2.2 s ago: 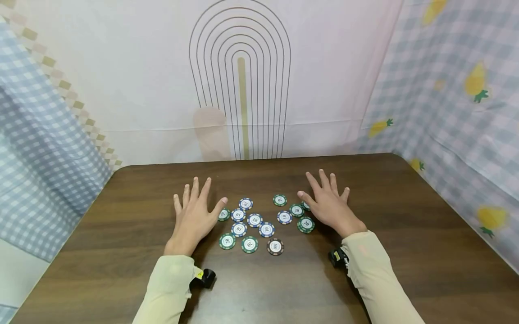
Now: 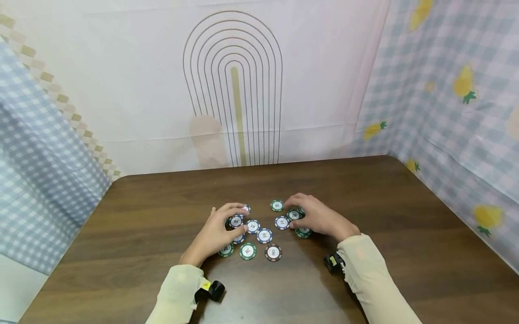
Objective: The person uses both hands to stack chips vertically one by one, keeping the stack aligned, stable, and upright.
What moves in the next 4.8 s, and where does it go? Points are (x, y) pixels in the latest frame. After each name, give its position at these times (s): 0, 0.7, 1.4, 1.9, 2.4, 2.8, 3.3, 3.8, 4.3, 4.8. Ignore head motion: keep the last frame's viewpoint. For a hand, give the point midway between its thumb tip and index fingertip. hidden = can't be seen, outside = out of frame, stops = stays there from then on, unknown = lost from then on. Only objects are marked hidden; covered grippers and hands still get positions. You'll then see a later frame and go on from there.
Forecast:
blue and white poker chip: (282, 222) (282, 222) (280, 223) (281, 223) (277, 220) (272, 219) (269, 223) (268, 223) (262, 223) (258, 222)
right hand: (288, 217) (281, 222) (280, 223) (284, 224) (279, 221) (273, 221) (268, 225) (268, 225) (265, 224) (262, 222)

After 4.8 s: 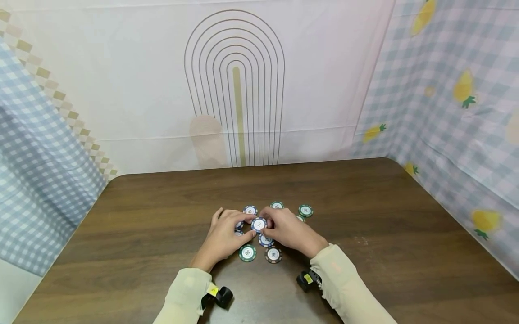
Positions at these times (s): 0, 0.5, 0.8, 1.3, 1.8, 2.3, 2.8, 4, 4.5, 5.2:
blue and white poker chip: (266, 240) (266, 240) (266, 240) (266, 240) (265, 238) (266, 239) (270, 232) (264, 222) stops
right hand: (263, 224) (261, 224) (262, 224) (266, 232) (267, 239) (269, 241) (273, 235) (263, 223) stops

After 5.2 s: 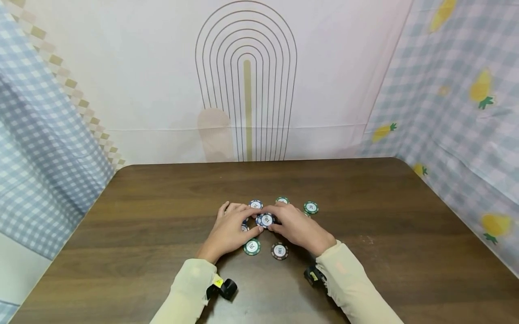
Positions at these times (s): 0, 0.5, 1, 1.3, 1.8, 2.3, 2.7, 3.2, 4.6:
right hand: (265, 219) (266, 218) (266, 218) (265, 218) (267, 218) (281, 207) (289, 207) (305, 208) (309, 207)

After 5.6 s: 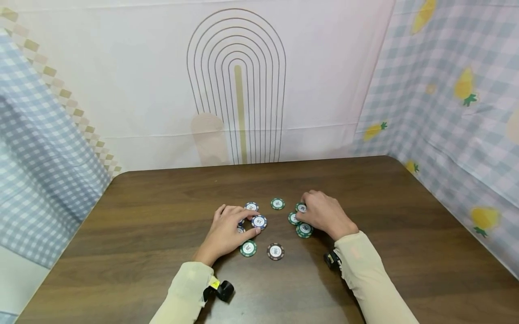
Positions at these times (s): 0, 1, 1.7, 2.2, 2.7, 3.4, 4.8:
green and white poker chip: (302, 208) (290, 205) (285, 205) (273, 213) (267, 219) (268, 222) (258, 221)
right hand: (303, 211) (290, 206) (284, 205) (273, 213) (266, 219) (267, 223) (262, 220)

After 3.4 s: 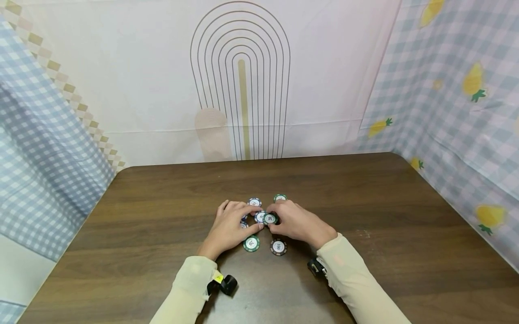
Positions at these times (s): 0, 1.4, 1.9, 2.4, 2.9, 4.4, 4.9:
right hand: (270, 219) (266, 216) (264, 216) (274, 209) (291, 199) (302, 212) (303, 215)

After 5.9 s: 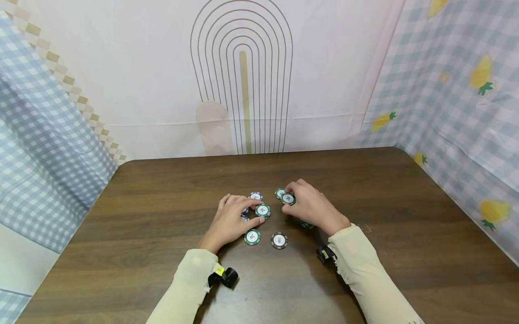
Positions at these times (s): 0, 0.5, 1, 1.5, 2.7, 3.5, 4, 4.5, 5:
green and white poker chip: (289, 199) (278, 204) (270, 209) (267, 214) (268, 212) (264, 209) stops
right hand: (287, 200) (278, 207) (269, 210) (266, 213) (267, 214) (273, 216) (274, 215) (275, 215) (287, 206)

